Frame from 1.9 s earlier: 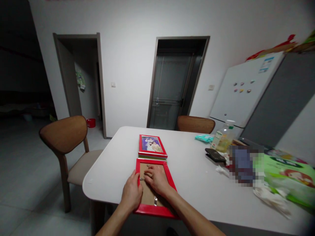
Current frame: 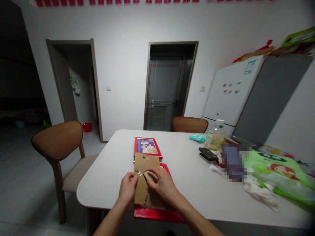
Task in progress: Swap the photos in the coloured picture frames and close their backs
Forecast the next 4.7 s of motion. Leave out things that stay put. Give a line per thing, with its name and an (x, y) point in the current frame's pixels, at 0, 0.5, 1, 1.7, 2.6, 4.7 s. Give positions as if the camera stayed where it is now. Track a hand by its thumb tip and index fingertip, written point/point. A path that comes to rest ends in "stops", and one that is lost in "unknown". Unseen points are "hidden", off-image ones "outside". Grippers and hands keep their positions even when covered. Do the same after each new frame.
red picture frame: (158, 194) (158, 190) (160, 190) (158, 185) (157, 183) (160, 192)
brown frame backing board: (150, 182) (116, 183) (119, 186) (116, 186) stops
photo of couple with red dress, with white backing sheet: hidden (156, 187) (158, 187) (156, 181) (153, 184) (146, 186)
left hand: (137, 176)/(138, 177) (109, 176)/(107, 181) (123, 185)/(122, 176) (166, 204)/(166, 183) (154, 203)/(161, 197) (131, 188)/(130, 181)
right hand: (151, 179)/(149, 170) (171, 183)/(170, 173) (173, 181)/(170, 172) (167, 175)/(169, 163) (167, 170)/(167, 161) (156, 178)/(156, 168)

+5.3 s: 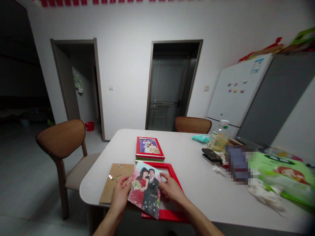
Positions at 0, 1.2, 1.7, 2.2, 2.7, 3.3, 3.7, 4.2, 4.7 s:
photo of couple with red dress, with white backing sheet: (146, 189) (144, 185) (159, 173) (166, 187) (161, 185) (161, 189) (162, 185) (158, 187) (158, 187)
left hand: (134, 181)/(130, 178) (141, 186)/(143, 183) (170, 199)/(167, 181) (157, 215)/(151, 190) (159, 216)/(154, 196) (158, 222)/(154, 196) (154, 214)/(160, 204) (131, 215)/(136, 196) (110, 204)/(115, 189)

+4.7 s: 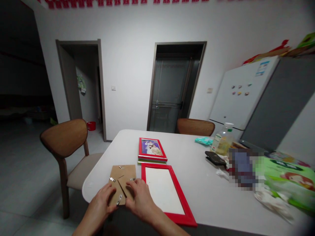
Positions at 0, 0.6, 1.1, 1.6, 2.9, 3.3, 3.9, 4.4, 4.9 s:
brown frame backing board: (123, 185) (163, 190) stops
left hand: (113, 204)/(118, 190) (160, 214)/(160, 203) (164, 221)/(159, 203) (163, 225)/(158, 202) (159, 225)/(157, 202) (158, 228)/(155, 210) (156, 230)/(153, 212) (156, 228)/(154, 209) (172, 234)/(170, 205)
right hand: (128, 201)/(127, 185) (179, 206)/(170, 194) (174, 202)/(169, 192) (174, 190)/(171, 189) (168, 225)/(161, 214) (156, 189)/(151, 186) (155, 177)/(151, 175) (155, 167)/(158, 169) (168, 169)/(166, 171)

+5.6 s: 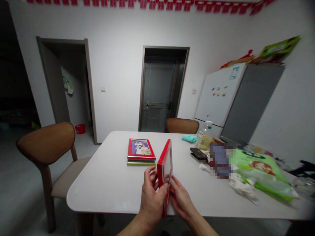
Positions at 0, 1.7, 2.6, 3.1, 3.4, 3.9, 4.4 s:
red picture frame: (165, 174) (186, 177) stops
photo of couple with red dress, with white backing sheet: (168, 172) (185, 176) stops
red picture frame: (141, 149) (139, 156) (148, 189) (148, 189) (148, 190) (148, 190) (145, 189)
purple wedding photo with cream insert sheet: (141, 148) (139, 154) hidden hidden hidden hidden hidden
left hand: (166, 182)/(158, 167) (136, 164)/(138, 165) (165, 220)/(171, 201) (146, 203)/(144, 185) (138, 201)/(135, 182) (133, 197)/(129, 179) (130, 195)/(131, 179)
right hand: (169, 178)/(167, 172) (142, 170)/(139, 166) (161, 180)/(162, 169) (162, 186)/(157, 175) (160, 185)/(156, 177) (153, 179)/(151, 174) (134, 179)/(134, 182)

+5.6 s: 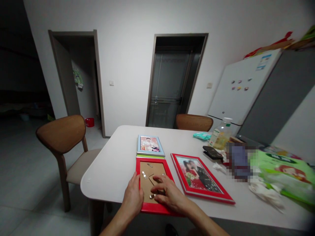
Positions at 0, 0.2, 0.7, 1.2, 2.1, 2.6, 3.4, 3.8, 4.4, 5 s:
red picture frame: (156, 185) (156, 185) (158, 187) (158, 186) (159, 184) (161, 181) (164, 185) stops
brown frame backing board: (155, 184) (156, 184) (157, 178) (126, 176) (118, 178) stops
purple wedding photo with cream insert sheet: hidden hidden hidden (157, 183) (158, 181) (151, 166) (137, 181) (137, 181) (137, 179) (140, 162)
left hand: (141, 190)/(141, 174) (140, 190)/(140, 175) (145, 184)/(143, 175) (117, 174)/(116, 175) (147, 187)/(146, 175) (154, 181)/(157, 165) (124, 185)/(125, 176) (132, 188)/(134, 179) (144, 189)/(140, 178) (140, 168)/(142, 155)
right hand: (157, 198)/(152, 191) (158, 189)/(155, 178) (160, 182)/(155, 169) (169, 177)/(168, 168) (171, 173)/(172, 162) (167, 168)/(170, 157) (173, 175)/(171, 169) (167, 178)/(164, 170) (148, 177)/(147, 164) (143, 167)/(139, 157)

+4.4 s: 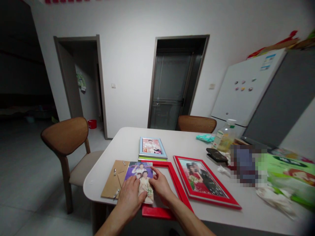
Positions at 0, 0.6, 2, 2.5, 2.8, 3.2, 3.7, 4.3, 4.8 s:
brown frame backing board: (117, 180) (117, 180) (117, 180) (117, 180) (117, 180) (117, 180) (117, 180) (118, 182) (158, 185)
purple wedding photo with cream insert sheet: (139, 182) (142, 164) (168, 184) (164, 184) (165, 185) (162, 185) (162, 186) (164, 187) hidden
left hand: (146, 191)/(142, 180) (142, 170)/(144, 157) (163, 224)/(158, 189) (160, 222)/(157, 190) (160, 221)/(158, 191) (163, 223)/(159, 190) (145, 214)/(145, 184) (113, 201)/(117, 183) (156, 205)/(154, 186)
right hand: (150, 180)/(149, 166) (145, 169)/(141, 159) (179, 179)/(172, 169) (175, 178)/(170, 171) (175, 178)/(172, 174) (172, 180)/(170, 182) (157, 179)/(154, 176) (127, 194)/(127, 176) (174, 196)/(166, 182)

